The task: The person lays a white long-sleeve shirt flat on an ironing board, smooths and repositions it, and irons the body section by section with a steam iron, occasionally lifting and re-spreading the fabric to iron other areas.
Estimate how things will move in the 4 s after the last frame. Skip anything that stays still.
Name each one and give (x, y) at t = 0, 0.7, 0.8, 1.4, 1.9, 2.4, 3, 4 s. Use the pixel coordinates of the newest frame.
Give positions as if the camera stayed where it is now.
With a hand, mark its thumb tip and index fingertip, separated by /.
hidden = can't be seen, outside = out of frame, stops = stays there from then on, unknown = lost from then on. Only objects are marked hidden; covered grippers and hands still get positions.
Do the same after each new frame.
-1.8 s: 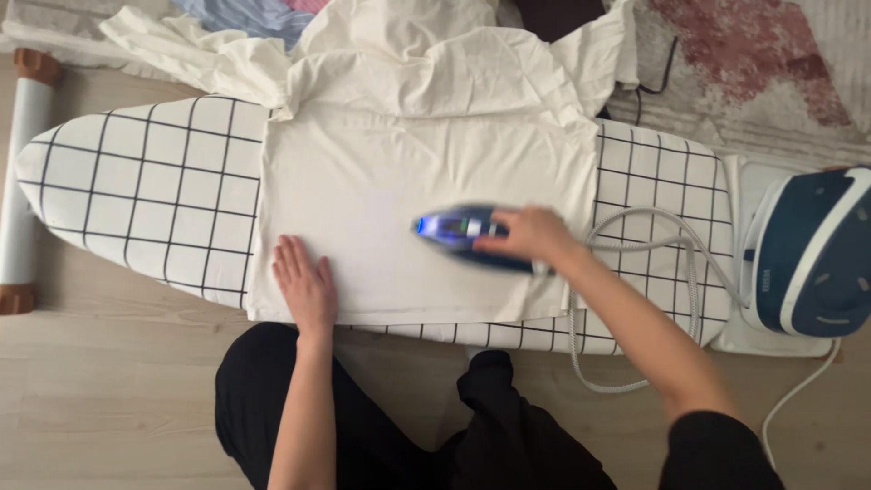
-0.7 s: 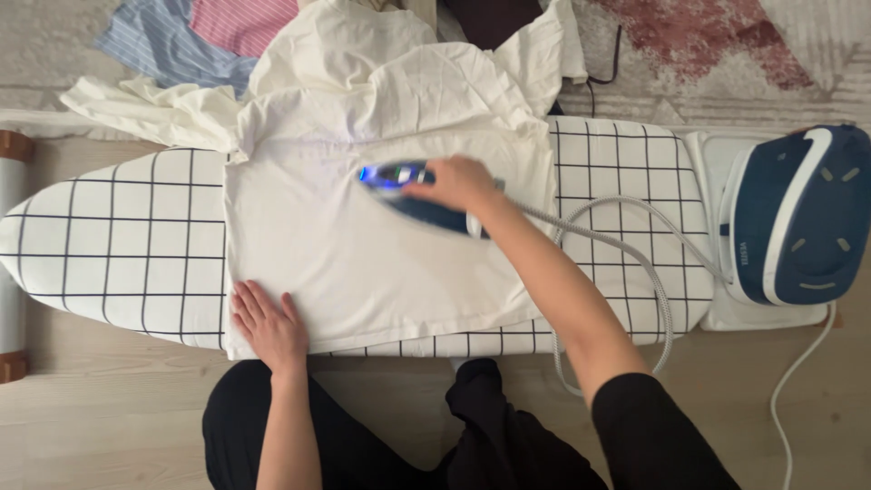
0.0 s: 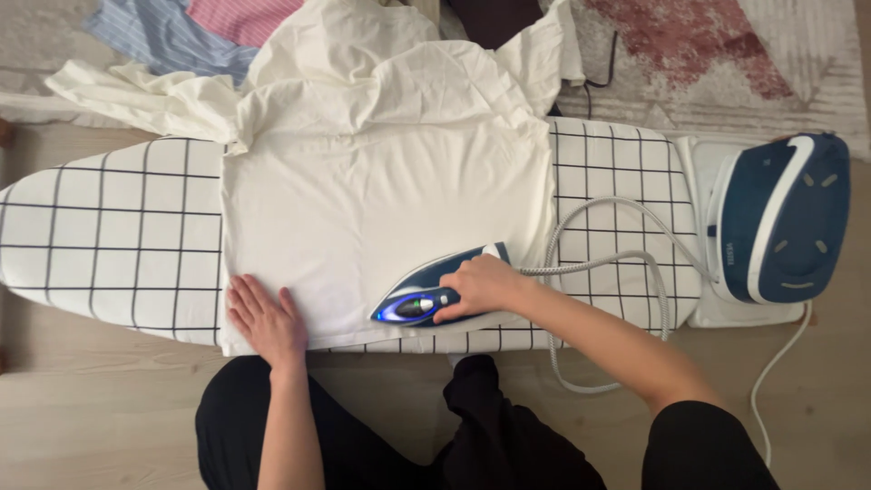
white long-sleeve shirt: (388, 188) (388, 188) (388, 188) (373, 173) (376, 171) (380, 163) (397, 160) (387, 166)
blue and white steam iron: (438, 290) (558, 131) (579, 110) (618, 157) (634, 147) stops
left hand: (283, 287)/(242, 275) (263, 278)/(233, 269) (251, 269)/(229, 261) (224, 254)/(216, 261) (229, 252)/(216, 264) (239, 253)/(225, 267) (238, 260)/(229, 279) (473, 243)/(492, 225)
right hand: (438, 321)/(456, 293) (560, 141)/(579, 123) (580, 127)/(594, 122) (612, 180)/(617, 178) (562, 205)/(590, 208) (592, 244)/(594, 238) (582, 256)/(576, 230) (559, 276)/(556, 268)

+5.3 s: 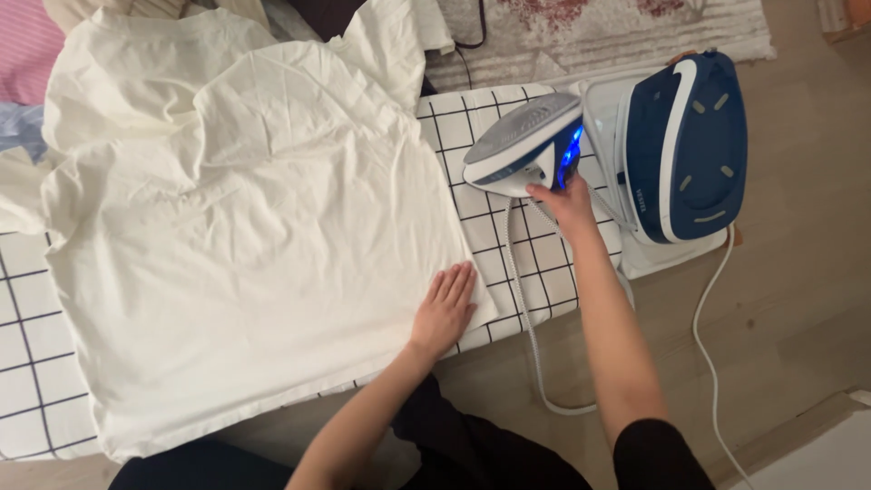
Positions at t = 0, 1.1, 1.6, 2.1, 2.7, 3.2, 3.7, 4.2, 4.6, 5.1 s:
blue and white steam iron: (528, 147) (447, 249) (457, 312) (445, 254) (436, 337) (432, 205) (397, 310) (420, 214) (420, 210) (353, 231)
left hand: (474, 304)/(470, 270) (394, 345)/(393, 340) (392, 342)/(392, 340) (388, 341)/(387, 338) (346, 333)/(343, 324) (282, 343)/(276, 333) (279, 345)/(267, 334) (265, 338)/(221, 328) (172, 306)/(126, 289) (144, 326)/(96, 312)
right hand: (530, 188)/(540, 162) (443, 205)/(457, 246) (455, 282)/(474, 317) (443, 210)/(459, 252) (432, 317)/(457, 325) (430, 153)/(440, 192) (390, 294)/(424, 297) (414, 169)/(435, 202) (417, 161)/(435, 198) (344, 212)/(376, 218)

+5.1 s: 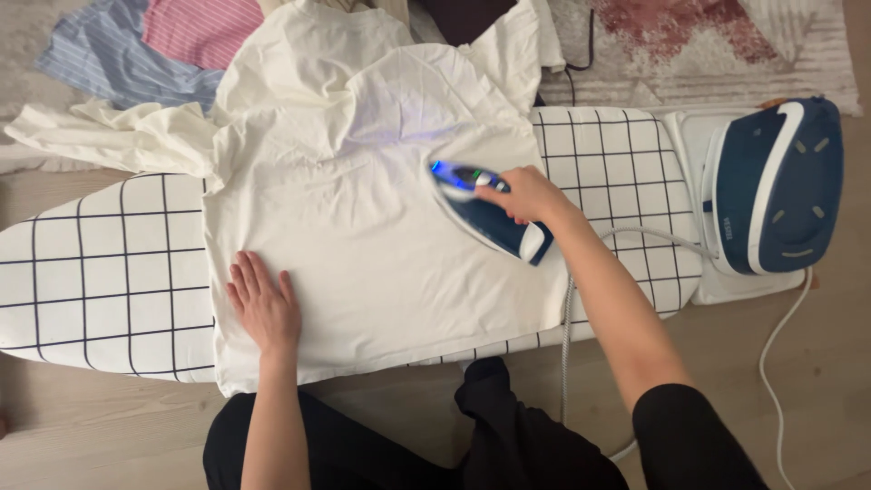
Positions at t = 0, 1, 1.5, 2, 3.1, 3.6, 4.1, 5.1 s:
white long-sleeve shirt: (381, 197) (381, 197) (381, 197) (381, 197) (378, 203) (379, 200) (351, 215) (351, 215)
blue and white steam iron: (490, 208) (495, 192) (523, 227) (470, 182) (508, 217) (382, 192) (377, 260) (447, 191)
left hand: (283, 272)/(247, 253) (284, 274)/(247, 255) (299, 229)/(278, 195) (268, 221)/(244, 192) (199, 210)/(222, 193) (199, 211)/(214, 194) (253, 297)/(223, 274) (410, 327)/(405, 292)
right hand: (477, 193)/(498, 204) (487, 180)/(513, 188) (524, 222)/(543, 213) (456, 160)/(485, 163) (500, 207)/(525, 202) (361, 189)/(392, 171) (365, 285)/(389, 254) (434, 178)/(467, 176)

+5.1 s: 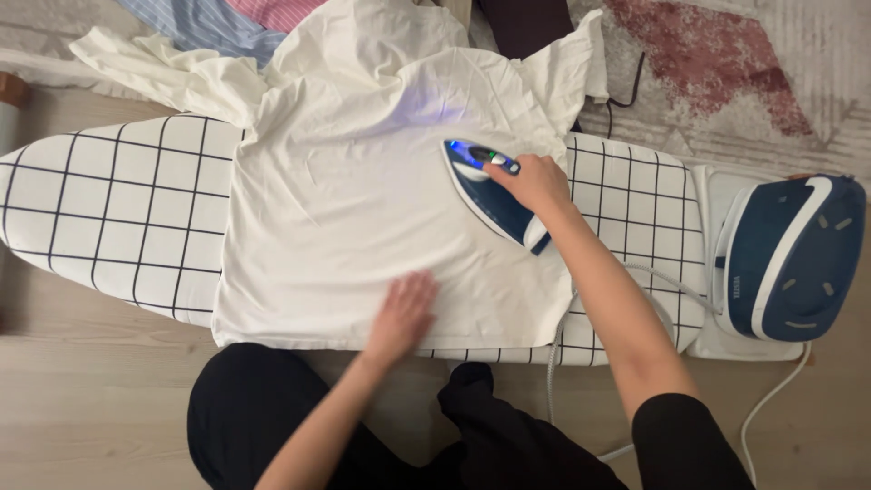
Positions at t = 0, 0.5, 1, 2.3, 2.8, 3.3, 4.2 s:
blue and white steam iron: (493, 191) (436, 222) (371, 188) (513, 200) (606, 157) (524, 211) (523, 187)
left hand: (433, 316)/(434, 281) (376, 269)/(374, 251) (289, 262)/(249, 247) (276, 257)/(239, 240) (371, 249)/(348, 219) (368, 210)/(348, 178) (455, 341)/(457, 320)
right hand: (483, 175)/(514, 180) (417, 227)/(447, 210) (335, 173)/(373, 164) (501, 202)/(527, 177) (604, 165)/(622, 168) (514, 216)/(531, 195) (507, 172)/(535, 172)

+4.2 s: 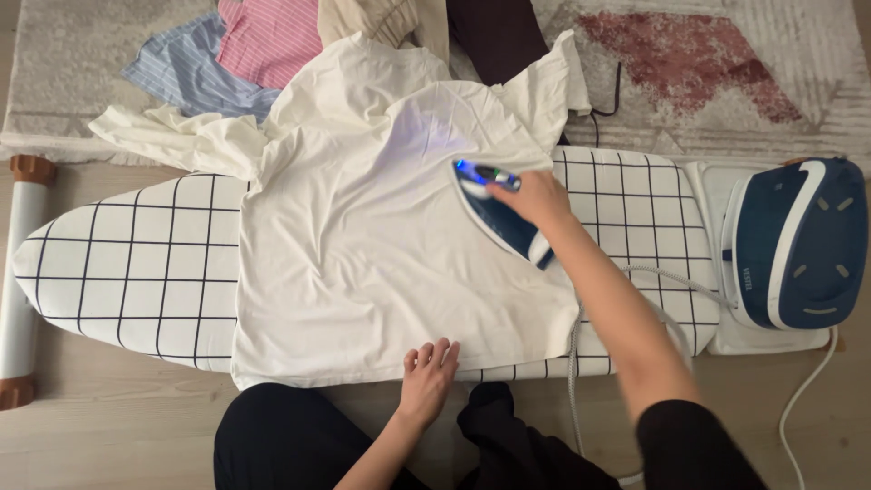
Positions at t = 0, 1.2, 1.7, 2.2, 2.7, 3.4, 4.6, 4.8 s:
blue and white steam iron: (504, 208) (482, 199) (485, 235) (487, 271) (486, 272) (477, 216) (487, 210) (539, 234)
left hand: (455, 367)/(455, 346) (358, 198)/(363, 171) (380, 309)/(391, 302) (407, 333)/(420, 327) (399, 337)/(414, 331) (397, 342)/(407, 331) (315, 253)/(299, 223) (323, 259)/(300, 230)
right hand: (486, 196)/(514, 193) (464, 183)/(495, 188) (465, 229)/(490, 207) (477, 266)/(482, 234) (481, 267)/(478, 242) (460, 190)/(490, 193) (474, 187)/(505, 191) (525, 217)/(553, 217)

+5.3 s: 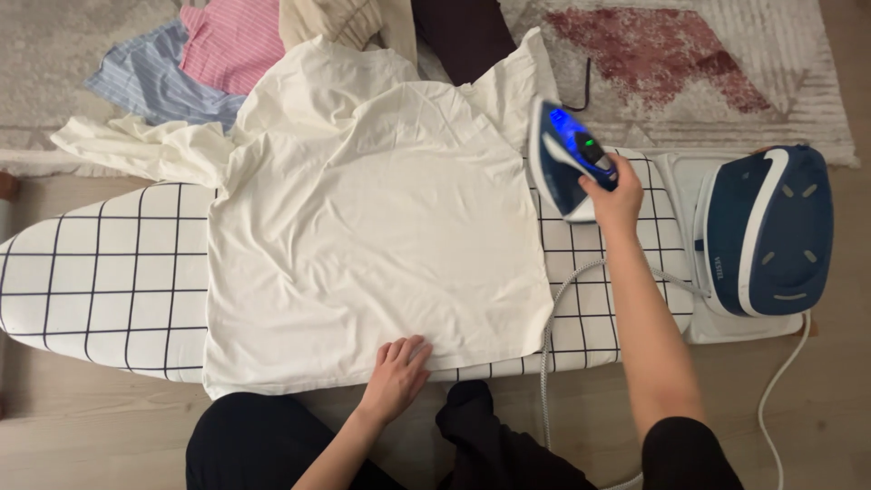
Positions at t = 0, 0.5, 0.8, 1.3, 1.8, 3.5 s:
white long-sleeve shirt: (374, 222) (377, 225) (371, 228) (391, 222) (392, 256) (368, 16)
blue and white steam iron: (570, 161) (638, 210) (656, 214) stops
left hand: (426, 373)/(428, 345) (418, 362)/(424, 351) (427, 329)/(414, 327) (236, 326)/(243, 310) (180, 368)/(169, 366) outside
right hand: (581, 178)/(604, 156) (627, 226)/(660, 216) (478, 323)/(518, 273) (624, 277)/(617, 268) (658, 289)/(658, 273) outside

